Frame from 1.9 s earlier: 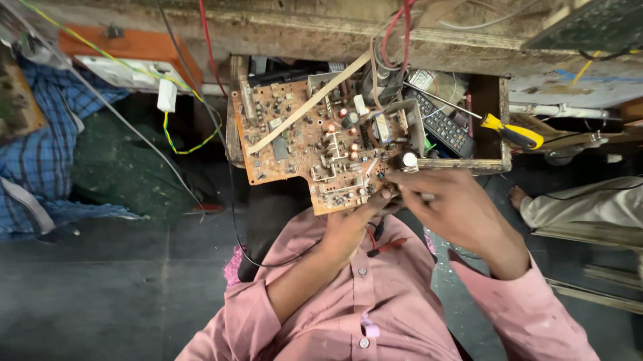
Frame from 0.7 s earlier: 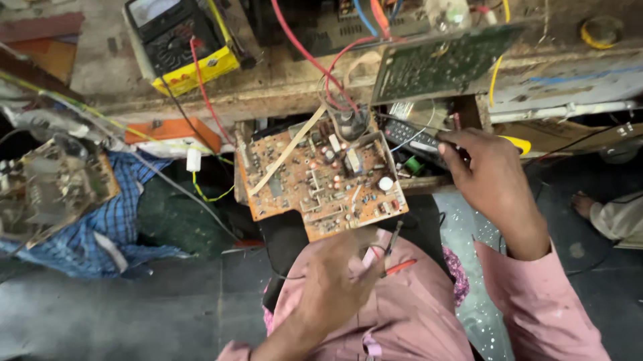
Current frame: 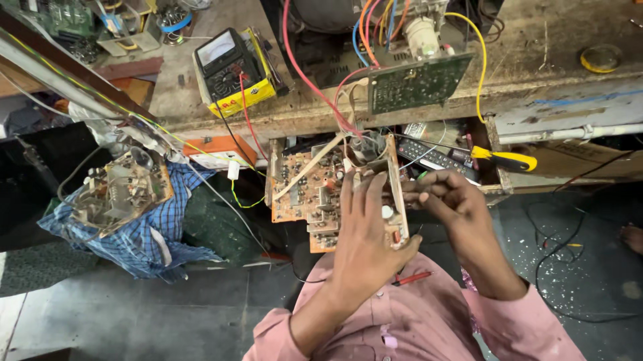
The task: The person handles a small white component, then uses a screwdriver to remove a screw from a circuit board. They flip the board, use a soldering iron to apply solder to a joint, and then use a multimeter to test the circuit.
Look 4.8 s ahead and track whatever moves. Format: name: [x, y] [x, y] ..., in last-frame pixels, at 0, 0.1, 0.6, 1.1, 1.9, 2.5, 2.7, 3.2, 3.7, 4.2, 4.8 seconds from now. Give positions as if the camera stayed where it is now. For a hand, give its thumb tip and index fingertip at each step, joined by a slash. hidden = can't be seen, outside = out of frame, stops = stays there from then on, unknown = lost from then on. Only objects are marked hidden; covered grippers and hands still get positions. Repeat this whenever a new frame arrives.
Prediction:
large circuit board with brown top and green underside: [337, 191] [337, 196] [325, 205] [322, 203] [346, 208] [341, 218] [339, 219] [318, 206] [312, 194] [314, 186] [330, 197]
left hand: [418, 240]/[379, 173] [411, 250]/[373, 181] [361, 251]/[339, 202] [274, 284]/[227, 233] [310, 291]/[281, 256] [322, 300]/[301, 273] [322, 299]/[301, 267] [272, 286]/[238, 252] [264, 271]/[226, 232] [269, 262]/[232, 220] [286, 278]/[253, 239]
right hand: [423, 197]/[421, 183] [425, 207]/[423, 192] [401, 250]/[397, 223] [357, 219]/[361, 181] [373, 195]/[360, 177] [371, 191]/[351, 196] [368, 194]/[350, 199] [352, 202]/[350, 195] [345, 197]/[341, 178] [347, 192]/[341, 170] [358, 195]/[353, 186]

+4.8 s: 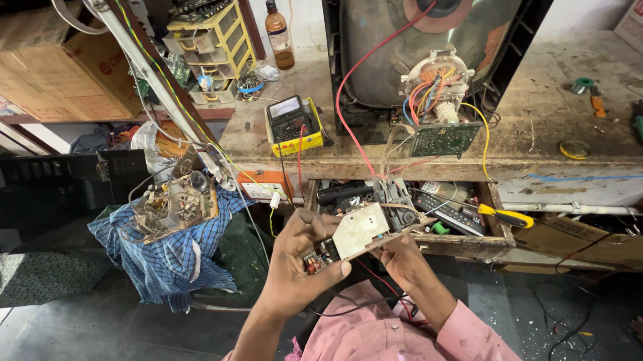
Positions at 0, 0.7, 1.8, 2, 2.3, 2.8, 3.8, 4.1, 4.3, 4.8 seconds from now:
large circuit board with brown top and green underside: [367, 229] [381, 260] [355, 248] [351, 240] [354, 233] [351, 226] [347, 209] [348, 204] [340, 207] [354, 196]
left hand: [347, 267]/[324, 234] [403, 308]/[390, 287] [326, 283]/[304, 270] [319, 277]/[299, 264] [325, 270]/[304, 258] [324, 263]/[302, 248] [317, 240]/[297, 222] [319, 239]/[295, 219] [308, 229]/[283, 212] [306, 216]/[290, 201]
right hand: [385, 236]/[381, 229] [394, 241]/[375, 235] [382, 246]/[373, 231] [380, 244]/[377, 232] [378, 243]/[374, 235] [376, 237]/[367, 234] [375, 235]/[370, 218] [380, 230]/[373, 217] [385, 233]/[378, 216] [398, 225]/[419, 196]

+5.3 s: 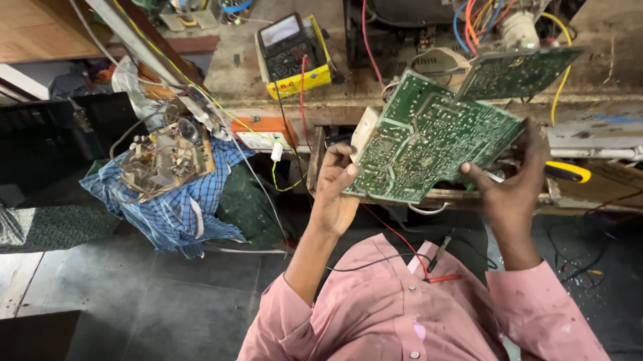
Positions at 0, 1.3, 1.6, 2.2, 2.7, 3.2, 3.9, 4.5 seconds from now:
large circuit board with brown top and green underside: [430, 138] [433, 139] [416, 142] [409, 144] [406, 146] [403, 149] stops
left hand: [354, 169]/[348, 150] [393, 184]/[360, 135] [392, 181]/[361, 135] [379, 181]/[355, 137] [346, 152]/[357, 138] [344, 155]/[355, 141] [345, 154]/[357, 140] [342, 159]/[350, 143]
right hand: [461, 167]/[531, 123] [474, 153]/[534, 115] [489, 160]/[528, 126] outside outside outside outside outside

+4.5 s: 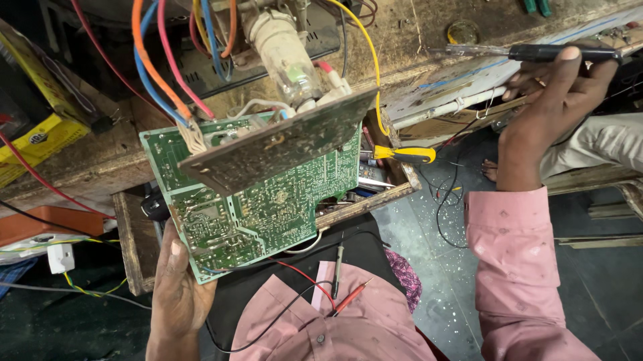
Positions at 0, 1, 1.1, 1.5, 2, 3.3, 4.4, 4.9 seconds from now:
large circuit board with brown top and green underside: [256, 196] [259, 190] [267, 184] [276, 175] [263, 180] [262, 179] [270, 177] [267, 187]
black-handled soldering iron: [522, 52] [530, 59] [522, 76] [410, 189] [357, 207] [350, 225] [390, 205] [555, 77]
left hand: [180, 243]/[187, 208] [181, 240]/[198, 205] [188, 239]/[197, 204] [189, 239]/[205, 199] [188, 242]/[203, 201] [189, 240]/[207, 198] [196, 242]/[202, 203] [181, 239]/[198, 206]
right hand: [573, 56]/[577, 55] [583, 66]/[566, 68] [569, 83]/[548, 84] [459, 189]/[445, 194] [397, 208]/[391, 209] [390, 236]/[392, 218] [441, 213]/[428, 207] [610, 87]/[609, 82]

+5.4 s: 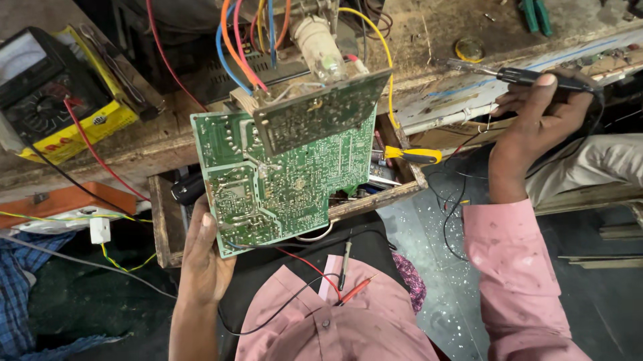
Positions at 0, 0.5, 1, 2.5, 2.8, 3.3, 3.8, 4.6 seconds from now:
large circuit board with brown top and green underside: [283, 175] [281, 175] [281, 173] [275, 170] [269, 169] [267, 169] [267, 170] [267, 179]
black-handled soldering iron: [512, 75] [511, 73] [509, 74] [359, 205] [355, 207] [355, 210] [355, 218] [425, 207]
right hand: [549, 83]/[548, 83] [550, 81]/[548, 80] [549, 82]/[550, 78] [398, 202]/[390, 203] [393, 206]/[389, 203] [392, 211]/[389, 204] [389, 228]/[394, 209] [493, 214]/[484, 202]

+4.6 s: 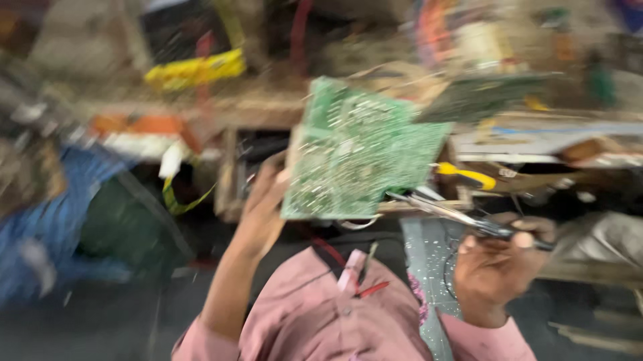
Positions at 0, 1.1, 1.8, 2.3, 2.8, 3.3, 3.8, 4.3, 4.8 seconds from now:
black-handled soldering iron: [472, 222] hidden [438, 249] [462, 264] [440, 231] [391, 219] [408, 229] [403, 228] [400, 226]
teal-green solder wire spool: hidden hidden [401, 280] [373, 305] [293, 262] [333, 276] [290, 226] stops
left hand: [286, 177]/[295, 153] [402, 303]/[395, 244] [404, 294]/[410, 270] [400, 316]/[387, 299] [324, 255]/[314, 251] [350, 281]/[344, 268] [301, 223]/[294, 215] stops
right hand: [540, 240]/[531, 229] [466, 224]/[493, 206] [400, 294]/[432, 288] [420, 306]/[450, 304] [415, 288]/[440, 275] [381, 269]/[400, 262] [448, 259]/[433, 226] [434, 243]/[423, 230] [434, 243]/[422, 228]

